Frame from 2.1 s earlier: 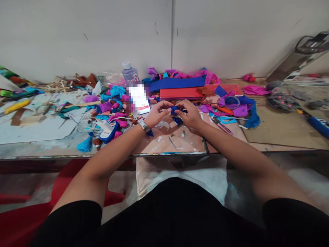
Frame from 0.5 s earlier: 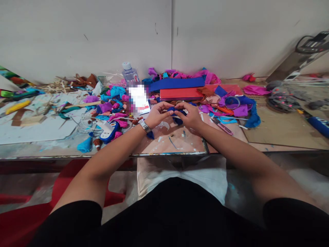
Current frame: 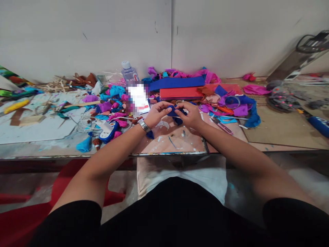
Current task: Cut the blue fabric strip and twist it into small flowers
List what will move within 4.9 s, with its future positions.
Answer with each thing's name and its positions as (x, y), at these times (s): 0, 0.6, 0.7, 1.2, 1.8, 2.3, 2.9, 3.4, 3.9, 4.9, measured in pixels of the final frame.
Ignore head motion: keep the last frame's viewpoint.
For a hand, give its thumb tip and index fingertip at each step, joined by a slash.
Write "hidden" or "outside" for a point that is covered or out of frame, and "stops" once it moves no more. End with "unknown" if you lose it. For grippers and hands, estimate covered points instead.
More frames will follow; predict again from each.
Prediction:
left hand: (172, 110)/(172, 106) (173, 110)/(174, 109) (173, 110)/(175, 110) (172, 107)/(168, 112) (175, 112)/(173, 108) (172, 108)/(172, 108) (173, 109)/(173, 111) (171, 106)/(170, 111) (173, 109)/(171, 112) (174, 113)/(173, 105)
right hand: (174, 110)/(175, 111) (173, 113)/(172, 106) (173, 113)/(170, 107) (177, 109)/(176, 104) (173, 113)/(172, 109) (173, 112)/(175, 109) (174, 112)/(174, 107) (178, 108)/(176, 103) (179, 107)/(177, 103) (173, 113)/(172, 109)

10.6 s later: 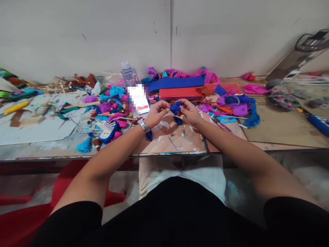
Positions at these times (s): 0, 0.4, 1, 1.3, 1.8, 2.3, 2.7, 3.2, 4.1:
left hand: (171, 111)/(169, 108) (170, 114)/(168, 111) (173, 111)/(168, 111) (172, 107)/(167, 108) (169, 104)/(165, 107) (170, 108)/(166, 113) (170, 109)/(168, 112) (174, 111)/(167, 114) (173, 112)/(167, 114)

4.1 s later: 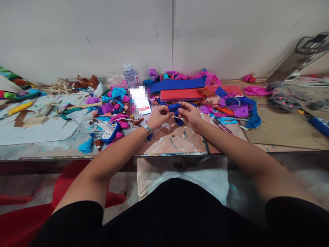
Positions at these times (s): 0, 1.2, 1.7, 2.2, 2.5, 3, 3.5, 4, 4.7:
left hand: (174, 113)/(168, 115) (172, 109)/(167, 109) (172, 110)/(168, 109) (173, 109)/(167, 109) (173, 108)/(166, 109) (171, 109)/(167, 111) (171, 109)/(169, 109) (170, 111)/(167, 113) (168, 110)/(168, 112)

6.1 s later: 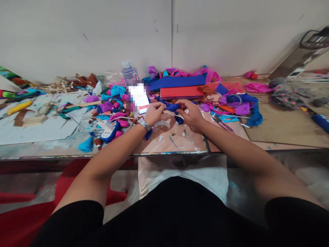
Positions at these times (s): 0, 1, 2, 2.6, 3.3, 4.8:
left hand: (164, 107)/(166, 110) (170, 112)/(169, 108) (172, 107)/(168, 107) (172, 106)/(167, 107) (171, 107)/(168, 107) (169, 105)/(167, 108)
right hand: (176, 111)/(175, 105) (177, 106)/(178, 106) (181, 103)/(180, 105) (180, 103)/(180, 106) stops

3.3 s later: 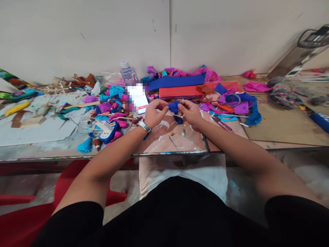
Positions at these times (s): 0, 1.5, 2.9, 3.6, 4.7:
left hand: (170, 106)/(167, 106) (168, 104)/(165, 108) (177, 114)/(175, 110) (174, 110)/(171, 106) (175, 117)/(172, 108)
right hand: (177, 105)/(178, 107) (177, 105)/(178, 105) (173, 111)/(177, 112) (173, 111)/(175, 110) (172, 114)/(172, 113)

